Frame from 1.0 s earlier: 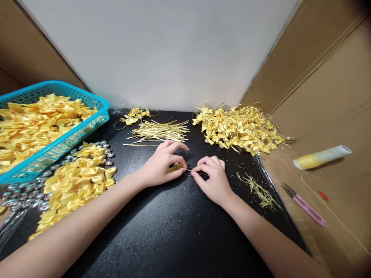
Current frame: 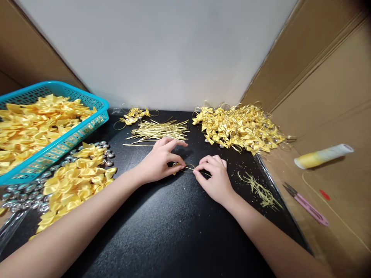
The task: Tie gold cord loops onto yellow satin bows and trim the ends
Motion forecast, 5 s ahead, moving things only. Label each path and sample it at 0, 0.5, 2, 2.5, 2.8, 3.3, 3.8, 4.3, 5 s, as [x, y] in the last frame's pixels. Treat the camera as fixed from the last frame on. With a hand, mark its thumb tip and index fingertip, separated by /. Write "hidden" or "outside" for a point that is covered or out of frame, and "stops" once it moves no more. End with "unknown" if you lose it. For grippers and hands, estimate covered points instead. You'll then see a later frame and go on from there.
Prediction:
yellow satin bow with gold cord loop: [176, 168] [175, 169] [175, 169] [173, 171] [173, 174] [172, 175] stops
right hand: [196, 170]/[195, 174] [195, 169]/[196, 173] [181, 162]/[182, 166] [180, 164]/[182, 170] [180, 166]/[182, 171] [182, 166]/[185, 173] [181, 168]/[184, 173] [179, 168]/[182, 173] [177, 168]/[182, 174]

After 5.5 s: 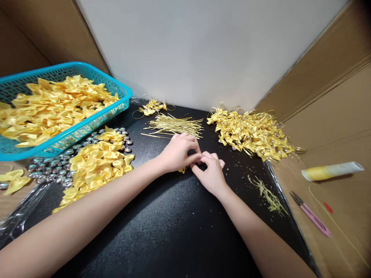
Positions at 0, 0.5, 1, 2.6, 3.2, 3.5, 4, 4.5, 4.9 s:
pink thread snips: [312, 215] [312, 215] [312, 215] [312, 215] [310, 211] [309, 209] [220, 176] [204, 174] [203, 173]
left hand: [202, 156]/[197, 158] [202, 156]/[198, 158] [205, 154]/[200, 158] [206, 154]/[203, 157] [204, 154]/[199, 158] [202, 153]/[198, 156] [200, 149]/[197, 153] stops
right hand: [191, 164]/[194, 169] [189, 162]/[194, 169] [189, 162]/[193, 168] [191, 163]/[191, 166] [273, 187]/[276, 183] [305, 209]/[304, 214] [229, 179]/[224, 181] [203, 171]/[202, 178] [201, 170]/[201, 178]

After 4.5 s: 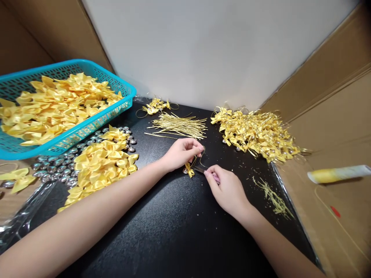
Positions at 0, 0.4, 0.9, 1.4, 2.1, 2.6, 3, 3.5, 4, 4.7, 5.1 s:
yellow satin bow with gold cord loop: [189, 170] [189, 170] [189, 170] [189, 170] [218, 175] [217, 180] [215, 178] [214, 178] [219, 177] [215, 182] [213, 175]
pink thread snips: [209, 175] [208, 174] [208, 174] [306, 192] [310, 197] stops
gold cord strand: [201, 159] [201, 159] [200, 158] [206, 143] stops
left hand: [204, 149]/[202, 153] [204, 149]/[202, 153] [206, 150]/[202, 153] [193, 156]/[179, 162] [212, 176]/[212, 183] [213, 185]/[215, 189] [209, 179]/[211, 185] [212, 180]/[208, 191] [214, 185]/[212, 195] [210, 175]/[201, 189] [208, 174]/[206, 185]
right hand: [207, 172]/[207, 178] [205, 171]/[205, 179] [205, 170]/[205, 178] [300, 190]/[300, 194] [222, 183]/[223, 186] [223, 183]/[220, 191] [225, 181]/[220, 190] [226, 182]/[219, 187] [222, 181]/[219, 184] [225, 183]/[226, 188] [219, 182]/[219, 184]

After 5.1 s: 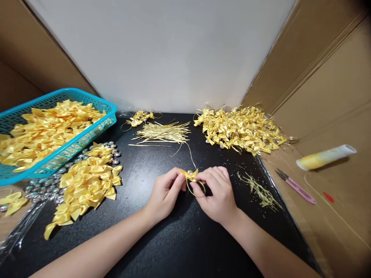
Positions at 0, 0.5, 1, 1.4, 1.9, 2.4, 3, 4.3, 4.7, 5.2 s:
left hand: [185, 176]/[186, 187] [186, 180]/[191, 184] [190, 181]/[184, 192] [189, 179]/[183, 191] [191, 181]/[184, 192] [191, 181]/[187, 193] [193, 184]/[193, 195] [188, 179]/[180, 183] [186, 174]/[179, 185] [181, 174]/[178, 187]
right hand: [194, 182]/[195, 184] [195, 179]/[196, 188] [197, 180]/[204, 195] [196, 182]/[201, 192] [197, 181]/[202, 194] [198, 181]/[204, 193] [193, 180]/[199, 188] [195, 184]/[189, 187] [198, 182]/[192, 186] [203, 180]/[199, 186]

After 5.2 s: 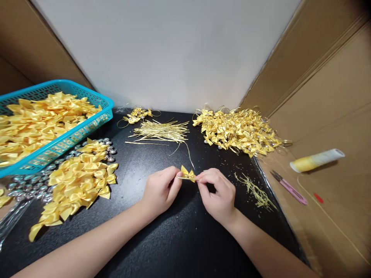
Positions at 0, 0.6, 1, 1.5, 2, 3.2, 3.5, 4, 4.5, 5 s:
yellow satin bow with gold cord loop: [188, 175] [189, 175] [189, 175] [191, 176] [197, 180] [197, 182] [198, 184] [196, 185] [197, 187] [198, 188]
pink thread snips: [290, 188] [290, 188] [290, 188] [290, 188] [290, 188] [301, 183] [239, 204] [214, 194] [215, 195] [216, 196]
left hand: [179, 174]/[177, 187] [181, 178]/[181, 186] [183, 176]/[183, 179] [185, 179]/[187, 174] [197, 179]/[195, 175] [198, 183]/[196, 182] [198, 183]/[202, 184] [199, 185]/[206, 183] stops
right hand: [202, 179]/[198, 186] [197, 184]/[197, 188] [202, 182]/[197, 185] [205, 178]/[202, 180] [204, 172]/[204, 174] [296, 185]/[295, 186] [239, 203]/[232, 201] [215, 200]/[211, 199] [215, 196]/[211, 201] [216, 194]/[213, 203]

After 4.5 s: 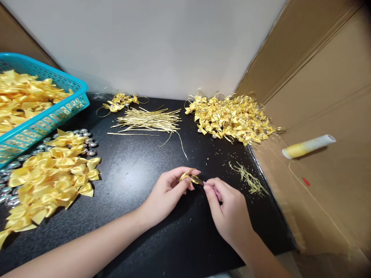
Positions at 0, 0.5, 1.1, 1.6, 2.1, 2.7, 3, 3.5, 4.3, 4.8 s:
pink thread snips: [209, 187] [210, 187] [208, 186] [214, 184] [211, 185] [213, 171] [212, 166] [210, 170] [219, 178] [223, 163]
left hand: [193, 178]/[200, 175] [193, 178]/[201, 176] [194, 178]/[202, 175] [195, 182]/[203, 180] [196, 183]/[204, 181] [196, 181]/[200, 174] [187, 178]/[195, 172] [194, 185]/[189, 181] [193, 189]/[193, 183] [192, 186]/[197, 180]
right hand: [209, 186]/[205, 192] [210, 185]/[207, 194] [209, 189]/[205, 189] [216, 186]/[214, 184] [213, 186]/[212, 184] [201, 179]/[206, 176] [193, 172]/[196, 171] [192, 176]/[193, 180] [196, 176]/[196, 179] [218, 168]/[211, 167]

